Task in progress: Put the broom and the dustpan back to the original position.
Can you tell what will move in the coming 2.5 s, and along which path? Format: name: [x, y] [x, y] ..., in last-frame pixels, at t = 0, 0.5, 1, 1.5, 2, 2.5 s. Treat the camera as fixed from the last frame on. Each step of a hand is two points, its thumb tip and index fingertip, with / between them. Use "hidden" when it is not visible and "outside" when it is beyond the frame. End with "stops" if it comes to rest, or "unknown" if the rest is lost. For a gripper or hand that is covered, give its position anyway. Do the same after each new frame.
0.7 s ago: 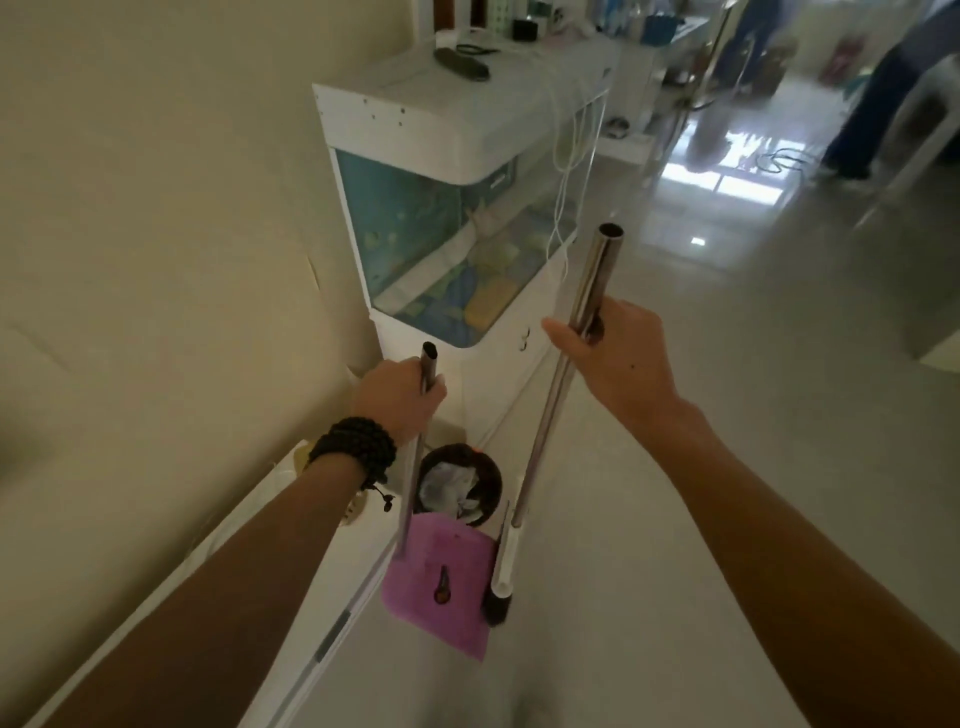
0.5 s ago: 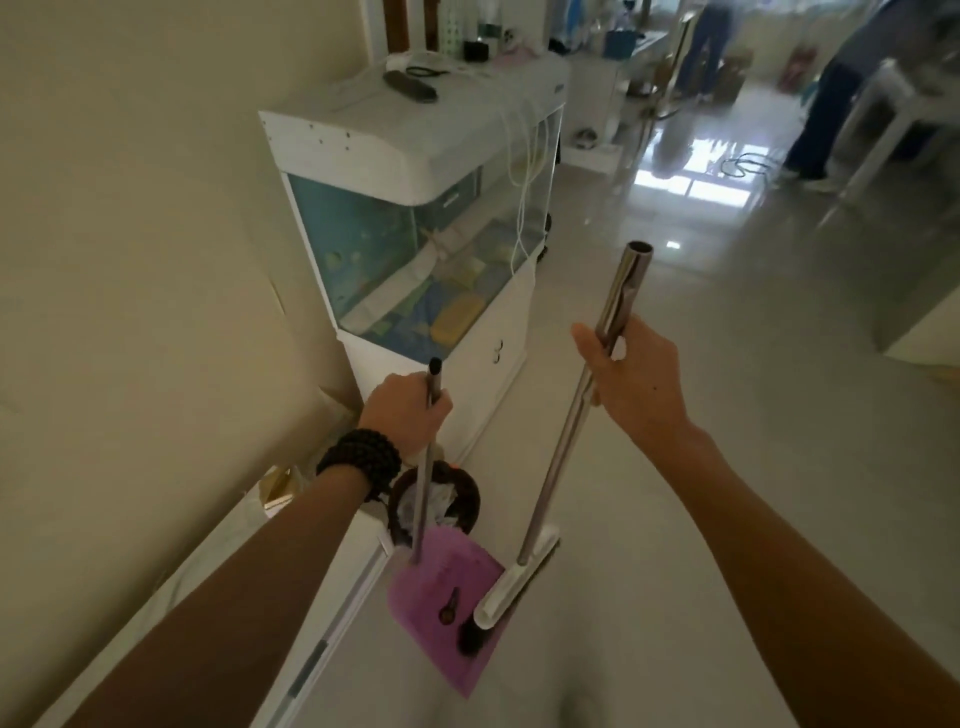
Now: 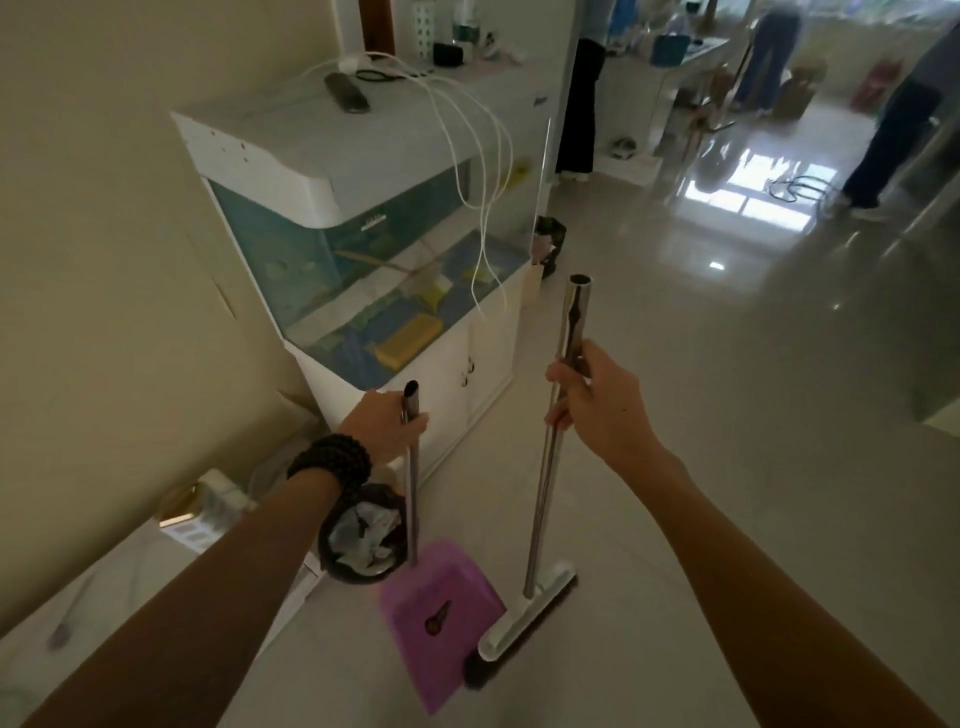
white broom with metal handle: [545, 495] [545, 343] [499, 329] [493, 305] [476, 330] [459, 361]
purple long-handled dustpan: [435, 596] [504, 432] [480, 387] [491, 371] [460, 380] [452, 398]
left hand: [426, 412]/[405, 431] [449, 346]/[442, 364] [447, 339]/[443, 345] [443, 326]/[439, 335] [420, 350]/[420, 358] [409, 373]/[404, 379]
right hand: [556, 365]/[556, 369] [526, 258]/[530, 262] [472, 271]/[478, 280] [452, 253]/[455, 262] [445, 292]/[450, 299] [437, 322]/[441, 325]

